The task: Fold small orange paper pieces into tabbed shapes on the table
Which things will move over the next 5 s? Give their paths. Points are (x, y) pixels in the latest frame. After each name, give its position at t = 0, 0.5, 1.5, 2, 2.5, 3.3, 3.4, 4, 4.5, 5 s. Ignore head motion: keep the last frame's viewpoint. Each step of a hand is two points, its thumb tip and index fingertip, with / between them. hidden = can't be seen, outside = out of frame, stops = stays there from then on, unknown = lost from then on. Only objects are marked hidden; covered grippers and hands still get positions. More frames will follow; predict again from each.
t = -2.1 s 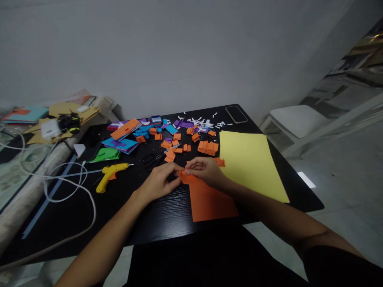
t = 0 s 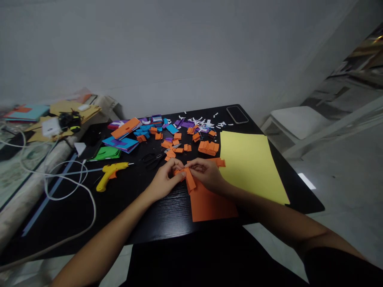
left hand: (186, 172)/(184, 170) (188, 172)/(185, 171) (186, 170)/(181, 173) (183, 168)/(180, 174) (182, 168)/(181, 173) (182, 168)/(181, 173) (183, 168)/(182, 172) (181, 165)/(180, 168) (181, 165)/(181, 167) (178, 174)/(183, 174)

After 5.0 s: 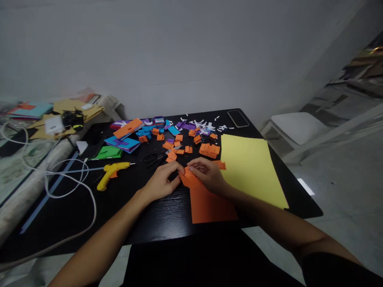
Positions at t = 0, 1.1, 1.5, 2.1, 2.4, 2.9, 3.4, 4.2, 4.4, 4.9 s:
folded orange paper piece: (189, 179) (189, 177) (188, 180) (184, 179) (185, 183) (184, 184) (184, 183) (188, 186) stops
left hand: (179, 176)/(183, 176) (181, 173)/(181, 174) (183, 173)/(184, 172) (182, 173)/(184, 173) (183, 175)/(185, 174) (183, 176)/(186, 175) (186, 174)/(182, 171) (183, 182)/(184, 176) (182, 184)/(184, 178) (182, 186)/(184, 179)
right hand: (189, 169)/(188, 166) (190, 171)/(191, 171) (189, 171)/(191, 173) (190, 166)/(189, 166) (187, 170)/(185, 169) (187, 172)/(185, 170) (188, 174)/(185, 170) (190, 188)/(186, 187) (190, 190)/(188, 189) (189, 191)/(190, 190)

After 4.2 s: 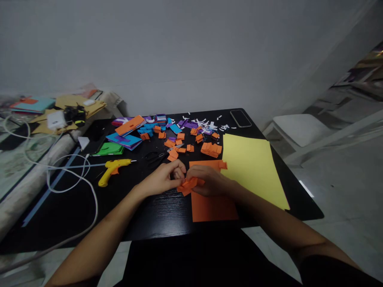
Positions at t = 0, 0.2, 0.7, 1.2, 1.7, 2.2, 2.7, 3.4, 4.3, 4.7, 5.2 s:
left hand: (183, 181)/(185, 175) (183, 182)/(185, 176) (182, 184)/(185, 177) (182, 184)/(184, 177) (179, 185)/(183, 184) (179, 186)/(182, 187) (179, 183)/(182, 184) stops
right hand: (190, 187)/(187, 185) (190, 189)/(188, 187) (190, 190)/(190, 189) (189, 189)/(187, 186) (188, 190)/(186, 188) (187, 190)/(187, 188) (189, 186)/(187, 185) (189, 183)/(187, 181) (186, 184)/(184, 179) stops

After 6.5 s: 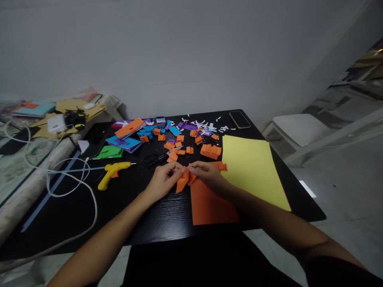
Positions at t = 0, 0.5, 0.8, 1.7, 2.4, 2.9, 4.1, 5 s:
folded orange paper piece: (185, 179) (185, 179) (190, 178) (193, 182) (188, 184) (184, 184) (189, 185) (193, 189)
left hand: (184, 170)/(184, 174) (185, 170)/(182, 172) (184, 167)/(183, 172) (186, 172)/(187, 172) (185, 175)/(186, 173) (182, 173)/(184, 173) (185, 179)/(188, 184) (192, 179)/(187, 176)
right hand: (188, 170)/(187, 170) (189, 177)/(185, 163) (187, 181)/(187, 173) (191, 177)/(188, 175) (189, 175)/(187, 172) (188, 177)/(187, 173) (192, 176)/(189, 178) (188, 177)/(189, 177)

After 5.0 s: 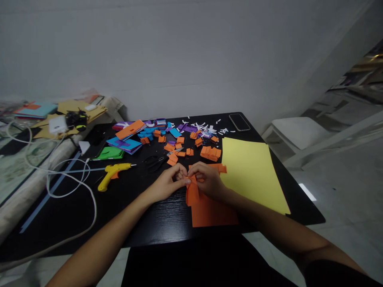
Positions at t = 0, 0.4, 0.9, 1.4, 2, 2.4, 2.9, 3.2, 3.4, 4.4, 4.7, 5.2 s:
folded orange paper piece: (193, 191) (192, 187) (195, 182) (191, 188) (191, 184) (191, 176) (192, 184) (192, 182) (192, 180) (193, 178) (192, 179) (192, 181)
left hand: (192, 181)/(187, 178) (191, 180)/(186, 177) (191, 181)/(188, 176) (193, 180)/(189, 180) (186, 172)/(185, 174) (187, 175)/(185, 173) stops
right hand: (188, 179)/(189, 178) (187, 178)/(189, 173) (188, 179)/(192, 171) (188, 180)/(184, 165) (190, 183)/(185, 176) (190, 177)/(191, 174) (198, 182)/(190, 183) (193, 181)/(191, 180) (190, 181)/(190, 178) (191, 178)/(190, 177) (191, 180)/(189, 178) (189, 182)/(190, 170)

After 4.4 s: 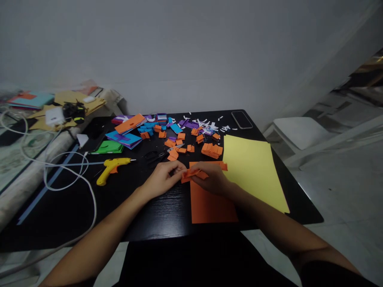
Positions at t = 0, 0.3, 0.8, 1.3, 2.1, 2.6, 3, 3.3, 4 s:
folded orange paper piece: (193, 175) (192, 175) (192, 178) (188, 183) (185, 181) (189, 177) (192, 181) (192, 180) (192, 177)
right hand: (191, 175)/(190, 174) (191, 177)/(189, 175) (189, 179)/(190, 167) (188, 173)/(192, 166) (189, 173)/(190, 167) (189, 177)/(189, 174) (193, 180)/(186, 179) (193, 179)/(189, 178) (192, 177)/(189, 176)

